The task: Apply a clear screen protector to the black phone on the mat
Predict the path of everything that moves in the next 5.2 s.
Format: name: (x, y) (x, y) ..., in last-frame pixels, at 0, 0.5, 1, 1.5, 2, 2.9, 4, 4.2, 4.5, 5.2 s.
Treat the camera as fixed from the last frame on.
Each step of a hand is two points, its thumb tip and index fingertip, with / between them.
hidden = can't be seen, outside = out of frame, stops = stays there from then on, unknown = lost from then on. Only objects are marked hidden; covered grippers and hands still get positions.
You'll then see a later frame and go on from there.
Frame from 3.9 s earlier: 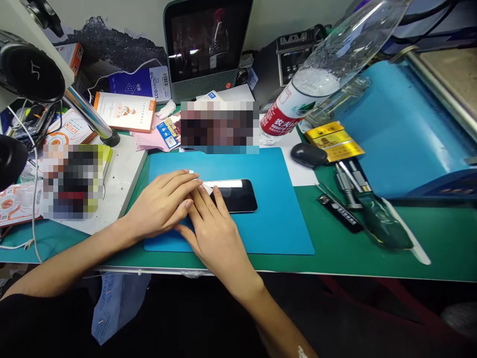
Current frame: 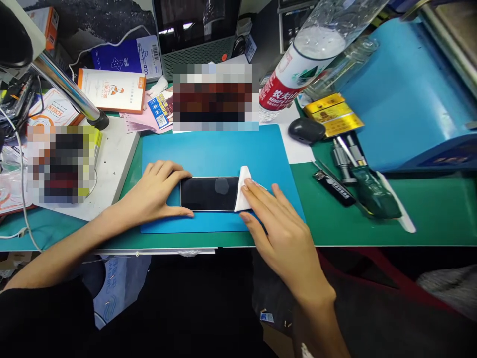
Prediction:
smartphone playing a video: (213, 102) (213, 102) (213, 102) (213, 100) (214, 101) (218, 81) (216, 67) (217, 66) stops
screen protector package with athlete picture: (168, 107) (186, 77) (169, 68) (142, 81) stops
left hand: (194, 216)/(189, 177) (178, 84)/(184, 54) (168, 74)/(148, 74) (213, 114)/(220, 58) (203, 123)/(233, 70) (204, 115)/(237, 34) (212, 98)/(240, 29) (212, 98)/(244, 27) (214, 94)/outside (210, 213)/(210, 176)
right hand: (240, 214)/(241, 186) (240, 209)/(242, 181) (239, 209)/(245, 180) (239, 209)/(244, 179) (239, 208)/(243, 177) (239, 208)/(247, 177) (239, 207)/(245, 178) (239, 207)/(246, 178) (238, 207)/(248, 176) (231, 217)/(247, 184)

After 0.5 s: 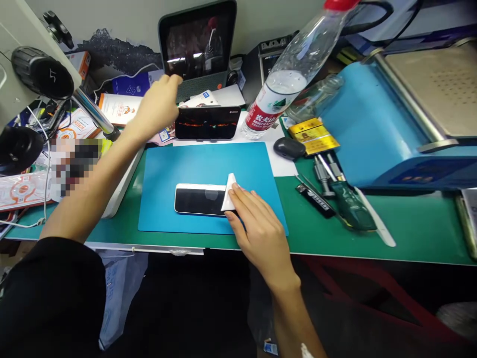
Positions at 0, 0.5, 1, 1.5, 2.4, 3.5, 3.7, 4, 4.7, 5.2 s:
white cleaning wipe: (230, 193) (232, 193) (231, 193) (232, 192) (233, 192) (232, 191) (233, 191) (232, 191) (229, 194) (229, 204)
smartphone playing a video: (208, 122) (208, 122) (207, 121) (210, 121) (212, 107) (213, 95) stops
screen protector package with athlete picture: (186, 103) (173, 96) (149, 109) stops
left hand: (180, 108)/(186, 86) (173, 100)/(157, 99) (206, 133)/(213, 91) (200, 139)/(225, 99) (201, 133)/(224, 75) (210, 118)/(231, 69) (209, 119)/(234, 68) (208, 117)/(235, 55) (201, 216)/(202, 183) (199, 219)/(200, 184)
right hand: (227, 214)/(227, 188) (226, 213)/(229, 187) (225, 213)/(228, 186) (226, 213)/(228, 185) (226, 212)/(231, 185) (226, 212)/(230, 186) (226, 212)/(231, 186) (225, 212)/(231, 184) (219, 221)/(228, 190) (222, 229)/(227, 200)

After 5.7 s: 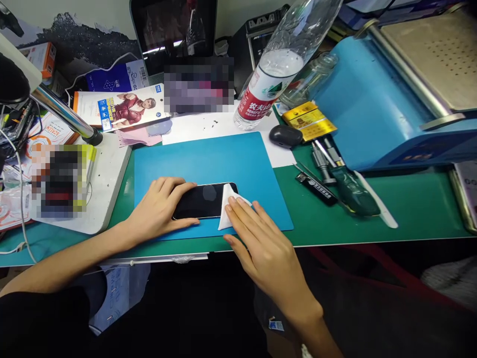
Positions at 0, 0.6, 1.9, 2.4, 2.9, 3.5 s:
white cleaning wipe: (227, 206) (220, 193) (184, 202) (186, 202) (184, 200) (203, 193)
cigarette: hidden hidden hidden hidden (399, 303) (322, 295)
left hand: (199, 222)/(199, 184) (200, 230)/(206, 187) (205, 238)/(198, 203) (206, 244)/(200, 208) (208, 241)/(199, 203) (230, 241)/(211, 202)
right hand: (225, 232)/(228, 202) (211, 225)/(212, 196) unknown

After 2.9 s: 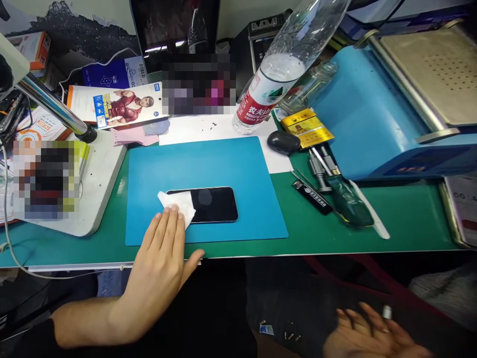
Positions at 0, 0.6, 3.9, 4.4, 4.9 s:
white cleaning wipe: (179, 205) (198, 197) (231, 205) (217, 194) (197, 215)
cigarette: (387, 313) (313, 302) hidden hidden hidden
left hand: (201, 247)/(194, 208) (224, 248)/(206, 207) (261, 251)/(235, 195) (250, 237)/(217, 188) (227, 251)/(198, 198)
right hand: (388, 333)/(369, 317) (315, 299)/(307, 298) unknown

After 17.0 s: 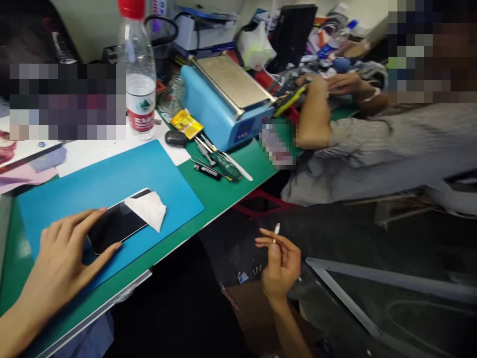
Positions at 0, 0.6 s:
cigarette: (277, 232) (257, 245)
right hand: (271, 244)/(271, 238) (244, 259)/(244, 245)

